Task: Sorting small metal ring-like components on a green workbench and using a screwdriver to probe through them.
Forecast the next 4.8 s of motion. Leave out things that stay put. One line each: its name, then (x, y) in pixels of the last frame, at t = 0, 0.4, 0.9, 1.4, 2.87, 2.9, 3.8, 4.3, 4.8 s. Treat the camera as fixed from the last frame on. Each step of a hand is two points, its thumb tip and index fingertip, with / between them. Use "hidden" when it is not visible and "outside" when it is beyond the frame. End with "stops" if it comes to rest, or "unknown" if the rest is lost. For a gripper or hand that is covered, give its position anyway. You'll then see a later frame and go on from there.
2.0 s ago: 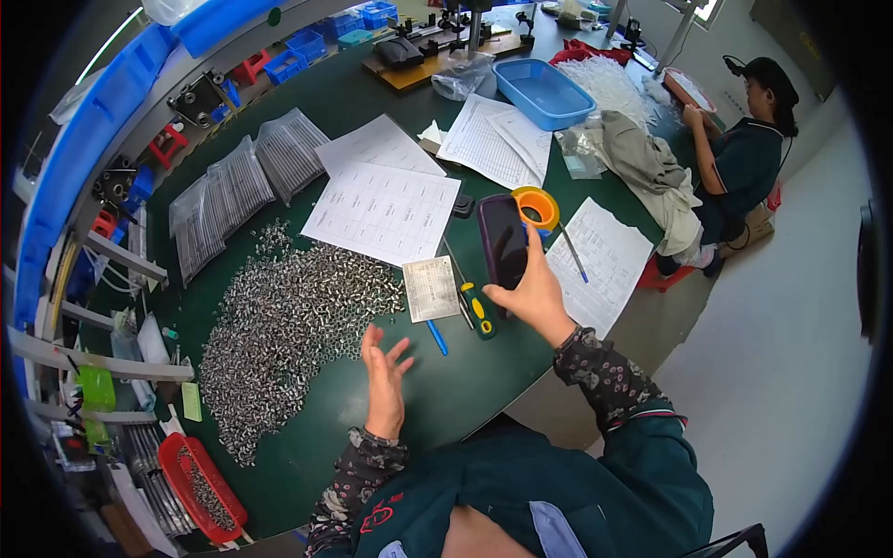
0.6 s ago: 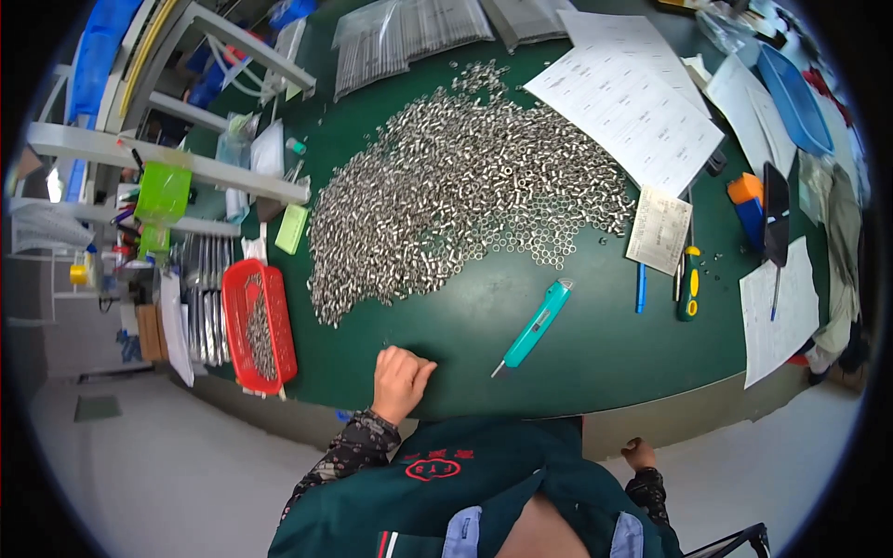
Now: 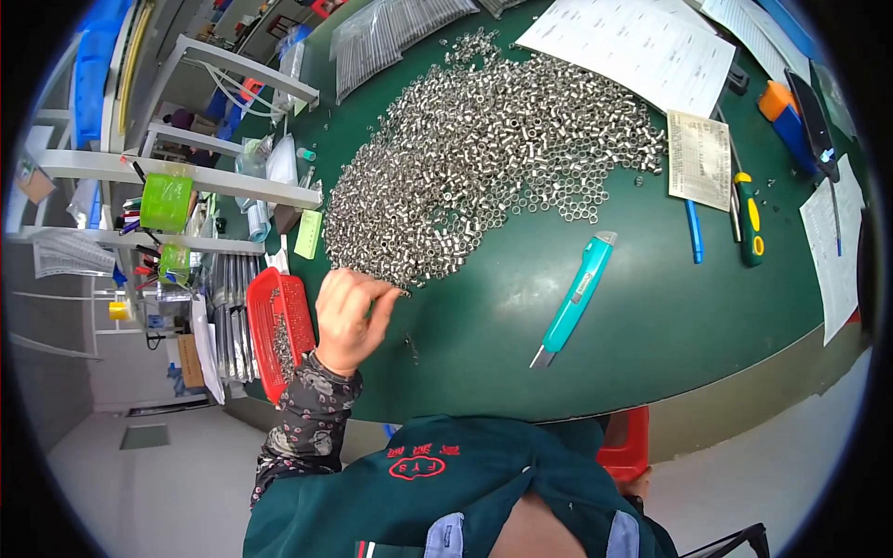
teal utility knife: (578, 294) (578, 294) (578, 294) (578, 294) (425, 383) (416, 385) (370, 396) (369, 396) (361, 394)
beige printed card: (699, 160) (699, 160) (699, 160) (694, 148) (584, 238) (559, 244) (490, 295) (501, 276) (536, 309)
pile of small metal rings: (481, 146) (481, 146) (481, 146) (481, 146) (481, 146) (481, 146) (461, 145) (468, 138) (468, 138)
left hand: (391, 290)/(384, 292) (421, 340)/(414, 345) (448, 424)/(443, 431) (484, 431)/(477, 437) (430, 419)/(426, 400) (419, 422)/(416, 402) (384, 430)/(383, 415) (383, 431)/(381, 414) (376, 431)/(374, 412)
right hand: (607, 482)/(650, 465) (624, 431)/(634, 417) (650, 386)/(654, 372) (697, 163)/(722, 130) (612, 265)/(591, 248) (596, 267)/(574, 252) (508, 291)/(478, 277) (519, 278)/(484, 253) (545, 318)/(544, 286)

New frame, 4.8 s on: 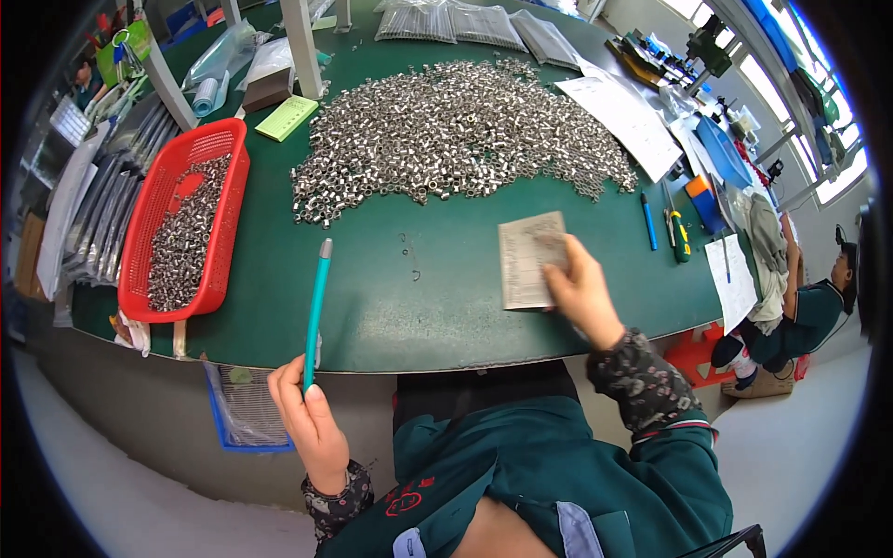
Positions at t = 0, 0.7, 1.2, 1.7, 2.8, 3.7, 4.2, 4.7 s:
teal utility knife: (315, 315) (298, 332) (306, 328) (311, 319) (616, 260) (663, 265) (668, 259) (668, 259)
beige printed card: (533, 261) (494, 228) (529, 241) (470, 287) (694, 257) stops
left hand: (309, 390)/(304, 364) (295, 403)/(291, 378) (303, 398)/(299, 373) (303, 394)/(296, 366) (592, 296)/(587, 269) (451, 167)/(383, 132) (483, 156)/(436, 129) (535, 185)/(517, 150)
right hand: (547, 266)/(551, 238) (511, 231)/(507, 205) (546, 248)/(545, 221) (486, 295)/(488, 263) (655, 300)/(668, 269) (651, 249)/(664, 215) (541, 169)/(561, 141) (536, 178)/(542, 152)

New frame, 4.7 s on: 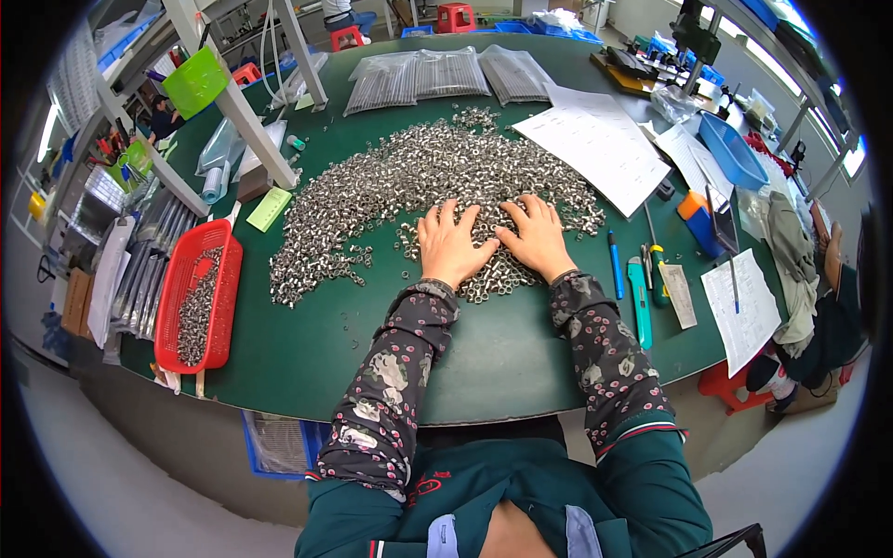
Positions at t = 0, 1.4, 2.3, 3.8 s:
pile of small metal rings: (449, 193) (455, 199) (455, 199) (461, 207)
left hand: (492, 242)/(472, 209) (515, 303)/(507, 244) (542, 315)/(543, 255) (545, 364)/(551, 293)
right hand: (496, 233)/(504, 204) (560, 271)/(555, 254) (586, 259)/(566, 249) (595, 264)/(571, 252)

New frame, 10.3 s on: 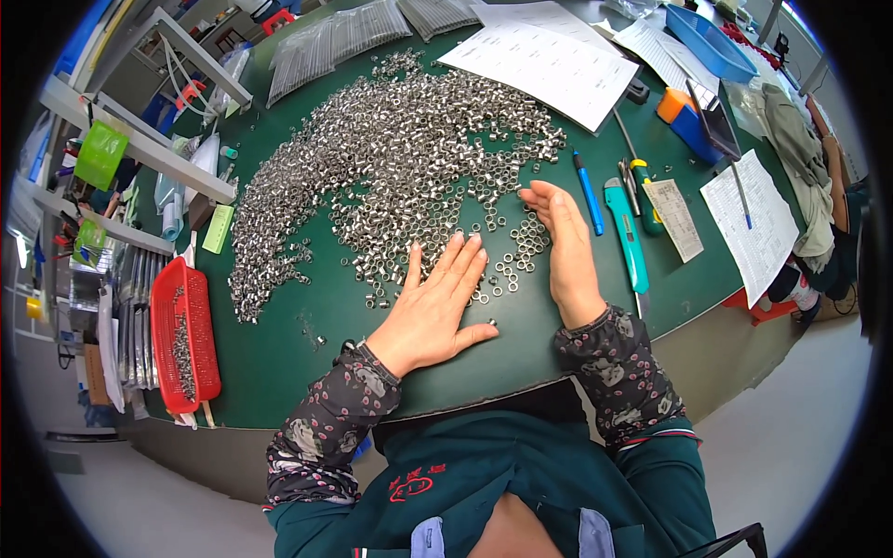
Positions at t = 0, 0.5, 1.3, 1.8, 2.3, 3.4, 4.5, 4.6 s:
pile of small metal rings: (405, 167) (403, 168) (392, 174) (387, 178) (381, 180) stops
left hand: (491, 332)/(480, 253) (494, 334)/(483, 252) (499, 335)/(474, 259) (474, 344)/(446, 271) (475, 335)/(446, 264) (466, 326)/(436, 255) (478, 307)/(447, 237) (479, 307)/(449, 237)
right hand: (559, 196)/(533, 186) (560, 196)/(532, 186) (515, 289)/(495, 274) (465, 316)/(460, 258) (473, 315)/(470, 260) (462, 308)/(455, 249) (466, 277)/(467, 216) unknown

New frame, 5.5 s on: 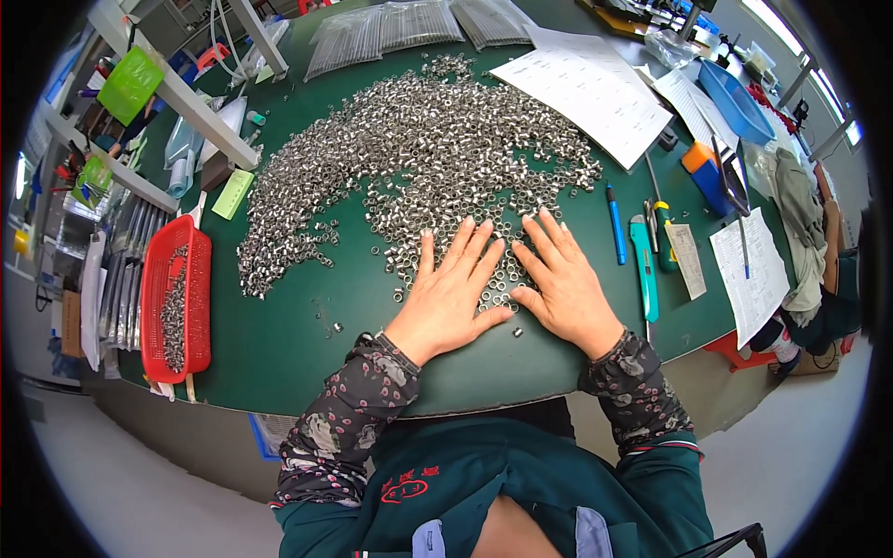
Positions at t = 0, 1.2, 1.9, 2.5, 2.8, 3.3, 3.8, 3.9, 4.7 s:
right hand: (510, 292)/(520, 247) (522, 261)/(507, 237) (539, 257)/(525, 233) (539, 264)/(526, 248) (531, 261)/(517, 243) (510, 251)/(497, 228) (509, 258)/(489, 233) (509, 254)/(488, 229) (512, 246)/(494, 222)

